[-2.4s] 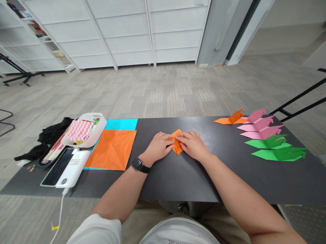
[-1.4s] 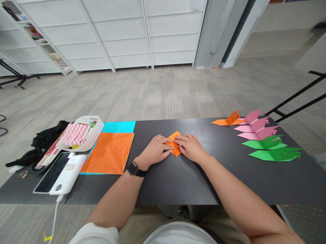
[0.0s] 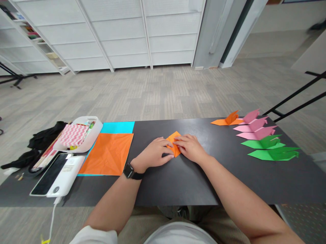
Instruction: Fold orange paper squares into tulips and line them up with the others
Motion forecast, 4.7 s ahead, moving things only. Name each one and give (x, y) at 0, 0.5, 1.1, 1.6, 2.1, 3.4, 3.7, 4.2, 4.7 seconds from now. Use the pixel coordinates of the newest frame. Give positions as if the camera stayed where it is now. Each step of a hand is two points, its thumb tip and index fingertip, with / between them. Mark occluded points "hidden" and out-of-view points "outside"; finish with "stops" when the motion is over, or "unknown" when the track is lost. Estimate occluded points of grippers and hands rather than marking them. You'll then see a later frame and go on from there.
partly folded orange origami paper: (175, 144) (174, 144) (174, 144) (174, 144) (174, 144) (175, 149) (175, 151) stops
left hand: (173, 156)/(174, 157) (174, 153)/(172, 143) (174, 154)/(171, 139) (170, 143)/(169, 140) (173, 154)/(170, 140) (169, 145)/(171, 141) (169, 145)/(171, 141) (169, 143)/(171, 144) (167, 145)/(171, 146)
right hand: (179, 146)/(173, 144) (179, 146)/(172, 144) (179, 146)/(173, 144) (179, 146)/(173, 144) (179, 146)/(172, 144) (180, 143)/(178, 139) (180, 144)/(178, 142) (180, 143)/(176, 143) (181, 145)/(176, 146)

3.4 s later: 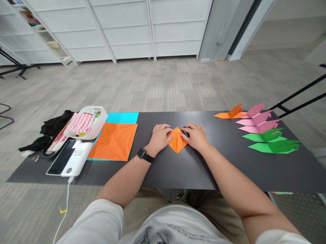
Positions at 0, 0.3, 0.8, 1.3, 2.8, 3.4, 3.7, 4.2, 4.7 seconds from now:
right hand: (182, 134)/(181, 130) (183, 135)/(180, 133) (183, 134)/(178, 133) (184, 135)/(179, 136) (184, 135)/(181, 135) (183, 136)/(182, 135) (183, 134)/(182, 135) (184, 130)/(181, 130) (181, 131)/(184, 135)

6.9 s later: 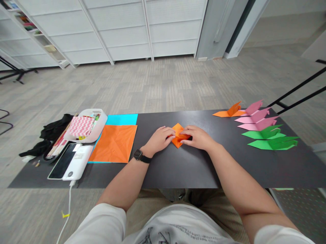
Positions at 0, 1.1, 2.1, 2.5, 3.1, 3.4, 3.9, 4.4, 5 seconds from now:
partly folded orange origami paper: (178, 136) (178, 143) (179, 147) (179, 141) (176, 132) stops
left hand: (174, 137)/(176, 137) (172, 136)/(174, 134) (170, 135)/(178, 133) (168, 130)/(173, 126) (166, 132)/(172, 127) (167, 137)/(173, 129) (169, 136)/(170, 130) (171, 135)/(171, 135) (177, 144)/(175, 141)
right hand: (181, 141)/(179, 136) (183, 135)/(176, 132) (182, 138)/(183, 142) (184, 135)/(177, 127) (185, 135)/(177, 133) (186, 134)/(179, 134) (185, 133)/(179, 133) (185, 132)/(182, 133) (185, 133)/(178, 129)

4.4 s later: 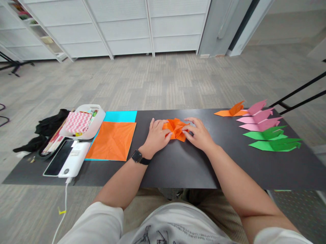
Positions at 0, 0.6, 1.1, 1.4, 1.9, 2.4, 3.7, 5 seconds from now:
left hand: (171, 133)/(171, 134) (177, 143)/(174, 140) (178, 141)/(176, 138) (177, 139)/(176, 140) (177, 137)/(177, 136) (175, 137)/(176, 136) (174, 139)/(180, 128) (177, 138)/(169, 137)
right hand: (185, 131)/(182, 132) (186, 132)/(179, 128) (186, 131)/(179, 129) (186, 129)/(180, 128) (187, 131)/(181, 131) (185, 132)/(182, 133) (181, 142)/(177, 141) (181, 136)/(178, 132)

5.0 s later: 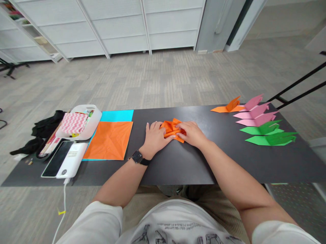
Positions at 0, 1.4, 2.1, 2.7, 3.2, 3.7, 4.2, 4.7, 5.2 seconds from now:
left hand: (174, 136)/(166, 135) (172, 137)/(166, 129) (172, 136)/(165, 129) (172, 135)/(165, 129) (171, 132)/(166, 128) (165, 132)/(165, 128) (159, 131)/(160, 127) (153, 124)/(153, 121) (158, 124)/(159, 125)
right hand: (177, 134)/(175, 129) (180, 130)/(182, 122) (190, 123)/(192, 116) (176, 137)/(172, 136) (176, 135)/(172, 135) (175, 136)/(171, 135) (175, 136)/(172, 136) stops

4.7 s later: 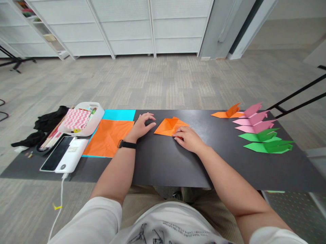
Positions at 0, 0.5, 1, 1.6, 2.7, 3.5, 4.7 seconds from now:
partly folded orange origami paper: (171, 127) (168, 134) (170, 134) (171, 134) (172, 135) (175, 138) (173, 135)
left hand: (154, 124)/(154, 121) (159, 125)/(160, 126) (162, 131)/(165, 131) (162, 133)/(165, 133) (167, 134)/(169, 133) (170, 137)/(172, 135) (168, 133)/(172, 125)

